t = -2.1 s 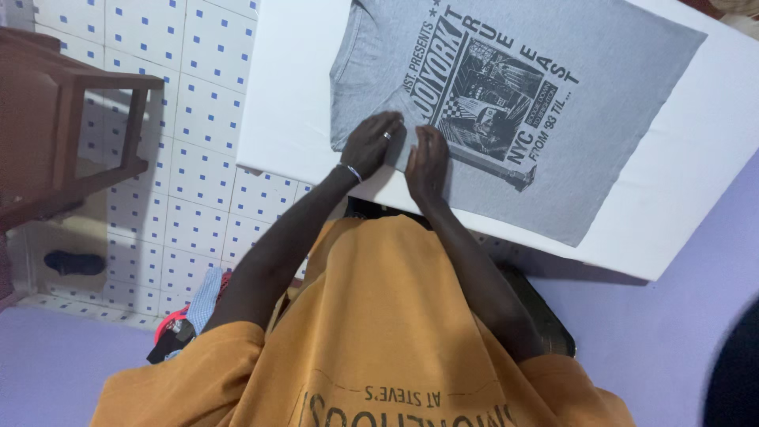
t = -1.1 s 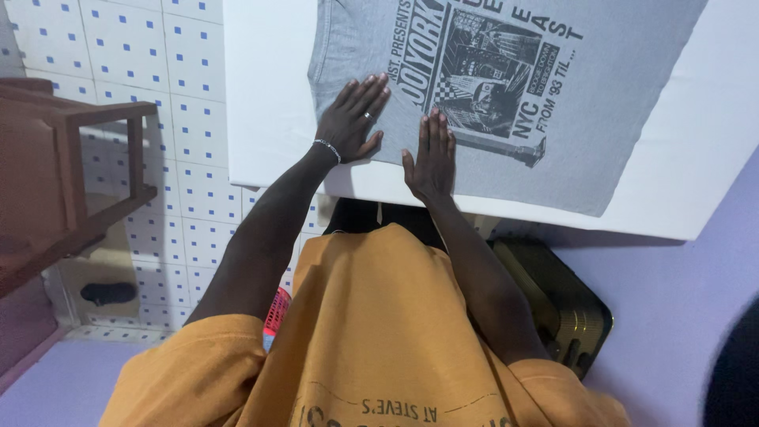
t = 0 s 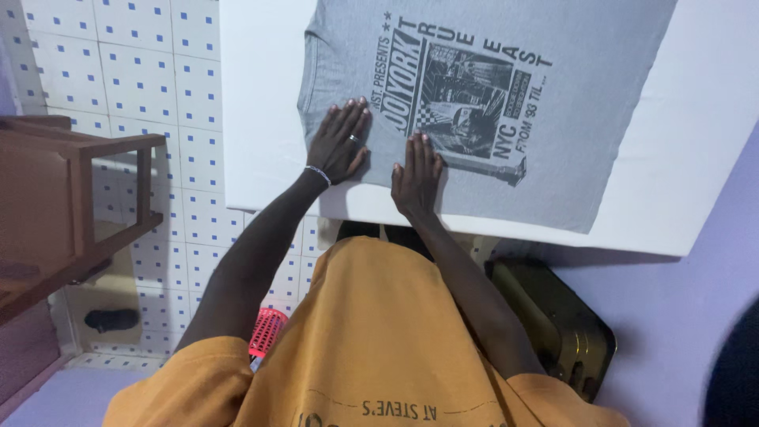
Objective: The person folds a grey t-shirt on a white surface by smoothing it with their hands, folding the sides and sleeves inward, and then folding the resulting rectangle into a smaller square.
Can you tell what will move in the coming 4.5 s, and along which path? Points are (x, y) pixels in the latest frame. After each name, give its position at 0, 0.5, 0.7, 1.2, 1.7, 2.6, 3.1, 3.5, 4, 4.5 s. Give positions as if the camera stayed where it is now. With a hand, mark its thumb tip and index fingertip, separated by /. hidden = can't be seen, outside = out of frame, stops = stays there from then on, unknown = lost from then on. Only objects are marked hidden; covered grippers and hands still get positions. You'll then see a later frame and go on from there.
grey printed t-shirt: (468, 101) (469, 83) (470, 78) (470, 77) (474, 62) (472, 35) (468, 45) (469, 36) (472, 40) (475, 49)
left hand: (363, 149)/(363, 108) (378, 123)/(372, 81) (378, 119)/(367, 75) (371, 101)/(370, 63) outside outside stops
right hand: (398, 165)/(412, 138) (384, 150)/(391, 115) (383, 149)/(390, 114) (385, 143)/(392, 108) (389, 135)/(395, 101) outside outside outside outside outside

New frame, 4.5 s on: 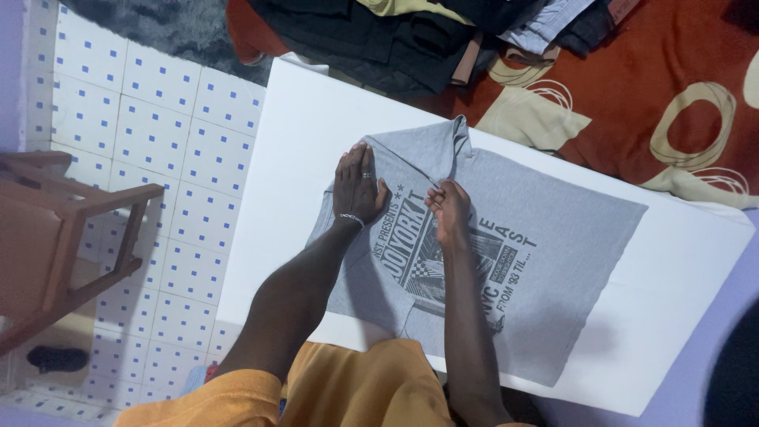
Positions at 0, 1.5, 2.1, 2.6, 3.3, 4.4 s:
left hand: (381, 181)/(364, 146) (369, 140)/(374, 149) (368, 135)/(364, 139) (368, 139)/(367, 138) (376, 147)/(366, 135) (393, 196)/(353, 157)
right hand: (443, 182)/(439, 182) (395, 211)/(403, 209) (435, 195)/(437, 197) (461, 172)/(460, 176) (469, 159)/(470, 171) (458, 184)/(477, 159)

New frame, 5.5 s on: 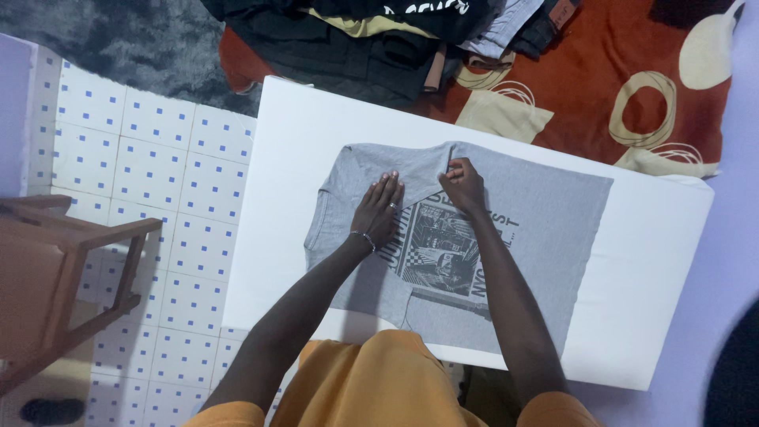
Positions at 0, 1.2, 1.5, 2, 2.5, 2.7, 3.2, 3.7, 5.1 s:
left hand: (393, 220)/(399, 181) (401, 219)/(396, 205) (385, 192)/(380, 182) (383, 134)/(389, 130) (380, 149)/(387, 145) (382, 169)/(389, 162) (399, 214)/(401, 207) (400, 218)/(401, 215) (344, 158)/(339, 154)
right hand: (440, 177)/(450, 166) (437, 179)/(448, 161) (445, 165)/(440, 164) (437, 146)/(427, 148) (443, 142)/(433, 148) (447, 144)/(429, 148) (444, 164)/(445, 165) (442, 174)/(452, 153) (385, 207)/(382, 179)

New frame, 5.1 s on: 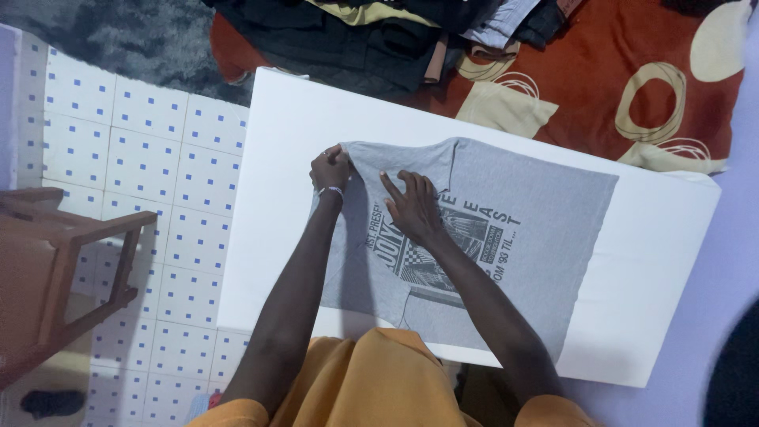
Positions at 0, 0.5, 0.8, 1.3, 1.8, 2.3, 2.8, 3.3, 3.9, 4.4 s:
grey printed t-shirt: (453, 237) (451, 236) (448, 235) (449, 253) (449, 259) (453, 256) (451, 250) stops
left hand: (344, 151)/(339, 147) (380, 186)/(378, 154) (394, 185)/(379, 152) (377, 188)/(348, 152) (406, 258)/(402, 224) (397, 276)/(393, 242) (398, 273)/(393, 239) (400, 272)/(396, 237) stops
right hand: (387, 203)/(383, 175) (383, 241)/(381, 232) (407, 206)/(406, 190) (424, 191)/(447, 161) (395, 217)/(407, 184) (412, 196)/(440, 168) (393, 215)/(420, 183) (408, 200)/(433, 169) (359, 196)/(362, 158) (418, 173)/(445, 143)

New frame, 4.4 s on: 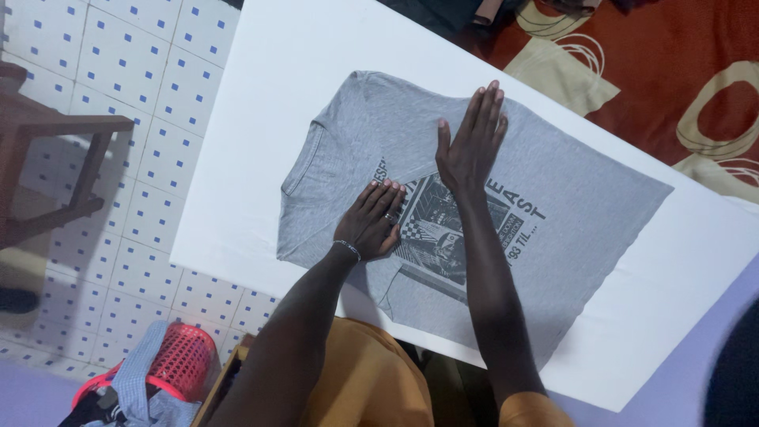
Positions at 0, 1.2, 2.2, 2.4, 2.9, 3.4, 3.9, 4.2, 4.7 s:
grey printed t-shirt: (457, 216) (457, 219) (448, 262) (432, 257) (444, 255) (453, 254) (448, 237) (444, 233) (458, 242)
left hand: (396, 226)/(399, 187) (397, 225)/(401, 188) (325, 275)/(323, 241) (350, 313)/(357, 282) (370, 344)/(380, 319) (399, 348)/(402, 326) (435, 345)/(450, 329) (451, 349)/(465, 332) (463, 342)/(471, 328)
right hand: (441, 120)/(482, 89) (409, 199)/(423, 168) (357, 315)/(382, 294) (354, 326)/(377, 307) (386, 352)/(397, 335) (446, 337)/(450, 325) (537, 378)/(550, 373) (527, 377)/(545, 375) (528, 372)/(533, 363)

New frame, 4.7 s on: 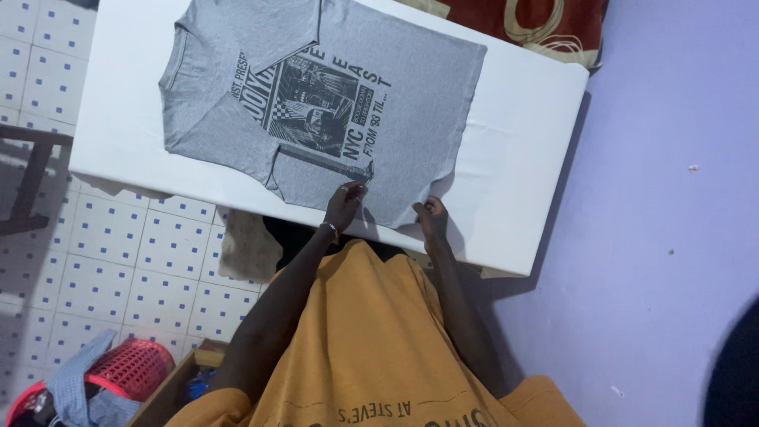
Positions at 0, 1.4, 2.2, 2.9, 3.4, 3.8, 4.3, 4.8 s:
grey printed t-shirt: (323, 104) (326, 112) (320, 103) (279, 83) (264, 81) (265, 88) (273, 84) (277, 82)
left hand: (357, 197)/(360, 183) (359, 174)/(356, 164) (343, 161)/(347, 157) (251, 140)/(262, 135) (195, 140)/(204, 133) (168, 146)/(179, 140) (180, 146)/(186, 140) (184, 146)/(187, 142)
right hand: (414, 204)/(418, 200) (472, 91)/(473, 86) (467, 43)/(465, 49) outside outside outside outside outside

